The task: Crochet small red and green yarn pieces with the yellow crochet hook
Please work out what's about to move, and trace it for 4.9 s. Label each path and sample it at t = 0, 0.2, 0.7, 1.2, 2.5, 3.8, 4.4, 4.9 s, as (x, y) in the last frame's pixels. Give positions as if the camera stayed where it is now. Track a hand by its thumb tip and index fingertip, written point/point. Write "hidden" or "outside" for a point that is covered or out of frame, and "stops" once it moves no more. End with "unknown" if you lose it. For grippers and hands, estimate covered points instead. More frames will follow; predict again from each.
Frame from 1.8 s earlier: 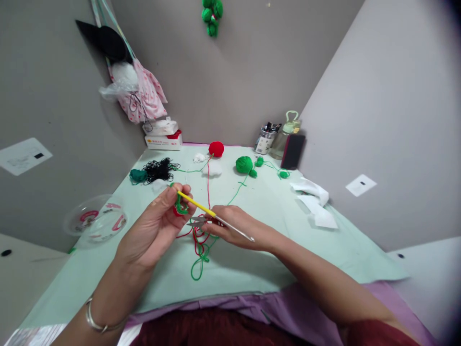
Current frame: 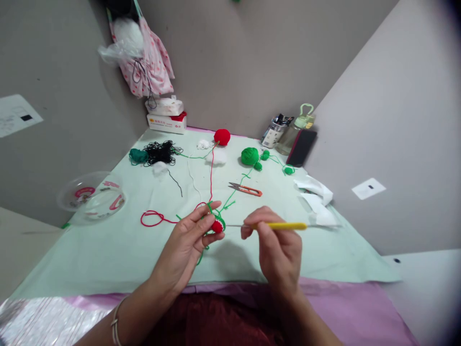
yellow crochet hook: (285, 226) (286, 246) (263, 283) (255, 282) (272, 245) (283, 252) (294, 231) (281, 221)
small red and green crochet piece: (218, 225) (218, 225) (220, 225) (223, 229) (231, 243) (236, 241) (229, 238) (233, 237)
left hand: (220, 213)/(220, 203) (221, 214)/(221, 204) (223, 217)/(217, 202) (221, 215)/(216, 202) (238, 246)/(238, 208) (244, 246)/(230, 204) (238, 244)/(234, 206) (238, 238)/(240, 224)
right hand: (259, 220)/(245, 223) (246, 239)/(233, 236) (235, 247)/(219, 233) (234, 245)/(225, 238) (243, 243)/(234, 242) (246, 241)/(241, 238) (268, 232)/(256, 231) (265, 222)/(256, 227)

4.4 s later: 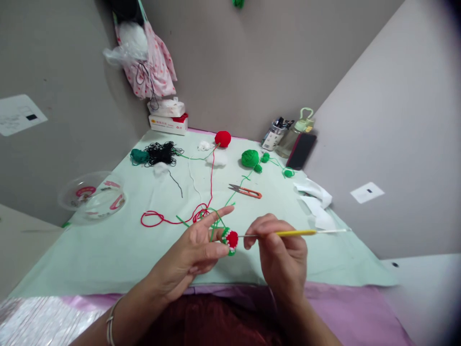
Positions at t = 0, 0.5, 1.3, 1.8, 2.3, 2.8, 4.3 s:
yellow crochet hook: (294, 234) (281, 223) (285, 230) (269, 243) (265, 231) (265, 224) (254, 193)
small red and green crochet piece: (230, 239) (234, 239) (250, 220) (230, 227) (232, 233) (237, 231) (232, 206)
left hand: (239, 245)/(234, 207) (239, 239)/(241, 226) (194, 205)/(193, 208) (231, 224)/(231, 222) (241, 226)/(234, 226) (229, 221)/(224, 224) (222, 193)/(213, 193)
right hand: (268, 233)/(256, 233) (265, 224)/(256, 229) (251, 220)/(257, 219) (234, 229)/(235, 231) (234, 232)/(239, 229) (241, 229)/(244, 227) (239, 203)/(239, 202)

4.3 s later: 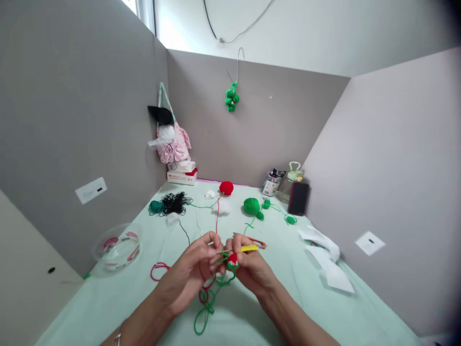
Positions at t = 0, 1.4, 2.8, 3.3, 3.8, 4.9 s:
yellow crochet hook: (248, 248) (249, 234) (266, 282) (265, 286) (275, 293) (274, 288)
small red and green crochet piece: (231, 260) (229, 238) (236, 270) (236, 269) (245, 280) (244, 275)
left hand: (223, 249)/(216, 249) (224, 240)/(225, 236) (234, 262)/(238, 265) (238, 269)/(232, 265) (229, 240)/(224, 264) (243, 266)/(242, 248)
right hand: (236, 258)/(238, 255) (230, 229)/(232, 238) (240, 267)/(239, 267) (240, 271)/(241, 273) (247, 279)/(251, 281) (252, 284)/(245, 272)

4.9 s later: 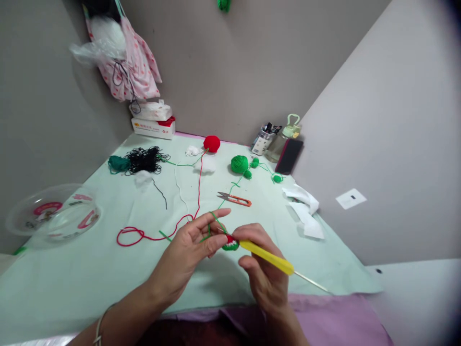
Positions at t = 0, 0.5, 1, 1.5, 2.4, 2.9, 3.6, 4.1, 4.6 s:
yellow crochet hook: (270, 258) (265, 295) (263, 314) (269, 327) (278, 323) (269, 327) (257, 325) (270, 307) (292, 270)
left hand: (230, 232)/(229, 209) (235, 244)/(233, 213) (240, 246)/(234, 213) (219, 236)/(229, 212) (216, 238)/(234, 218) (221, 236)/(226, 213) (233, 237)/(231, 217) (231, 234)/(228, 213) (230, 245)/(231, 218)
right hand: (241, 254)/(232, 239) (235, 254)/(228, 245) (239, 256)/(228, 253) (239, 273)/(229, 264) (240, 272)/(230, 260) (235, 262)/(221, 254) (233, 264)/(220, 270) (238, 259)/(226, 257) (250, 257)/(235, 256)

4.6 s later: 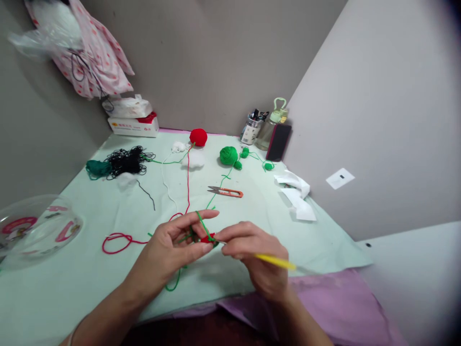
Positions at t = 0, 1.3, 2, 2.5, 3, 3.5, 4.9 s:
yellow crochet hook: (275, 261) (245, 311) (284, 289) (286, 260) (284, 270) (286, 290) (266, 326)
small red and green crochet piece: (210, 238) (223, 251) (211, 241) (216, 239) (213, 239) (217, 237) (222, 240)
left hand: (215, 242)/(215, 213) (228, 254)/(222, 219) (209, 241)/(221, 233) (221, 243)/(224, 213) (219, 239)/(224, 213) (220, 236)/(223, 213) (223, 241)/(218, 206)
right hand: (233, 252)/(217, 253) (226, 268)/(207, 275) (241, 261)/(226, 256) (250, 249)/(239, 246) (245, 253)/(233, 249) (242, 259)/(230, 252) (235, 267)/(224, 268)

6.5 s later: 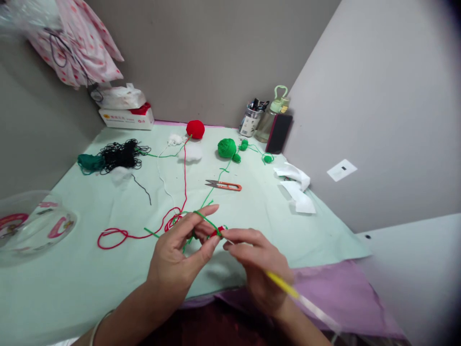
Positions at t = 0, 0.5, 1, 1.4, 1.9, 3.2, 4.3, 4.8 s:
yellow crochet hook: (284, 285) (248, 306) (275, 311) (274, 314) hidden (268, 235) (267, 224) (270, 223)
small red and green crochet piece: (219, 232) (223, 239) (217, 243) (215, 239) (211, 233) (224, 247) (226, 255) (229, 258)
left hand: (216, 235)/(218, 211) (220, 240)/(219, 207) (227, 247)/(228, 209) (217, 241)/(223, 205) (209, 231)/(223, 217) (227, 244)/(230, 218) (232, 254)/(239, 223) (235, 259)/(241, 225)
right hand: (239, 253)/(223, 253) (232, 261)/(214, 264) (236, 267)/(221, 267) (239, 271)/(220, 266) unknown

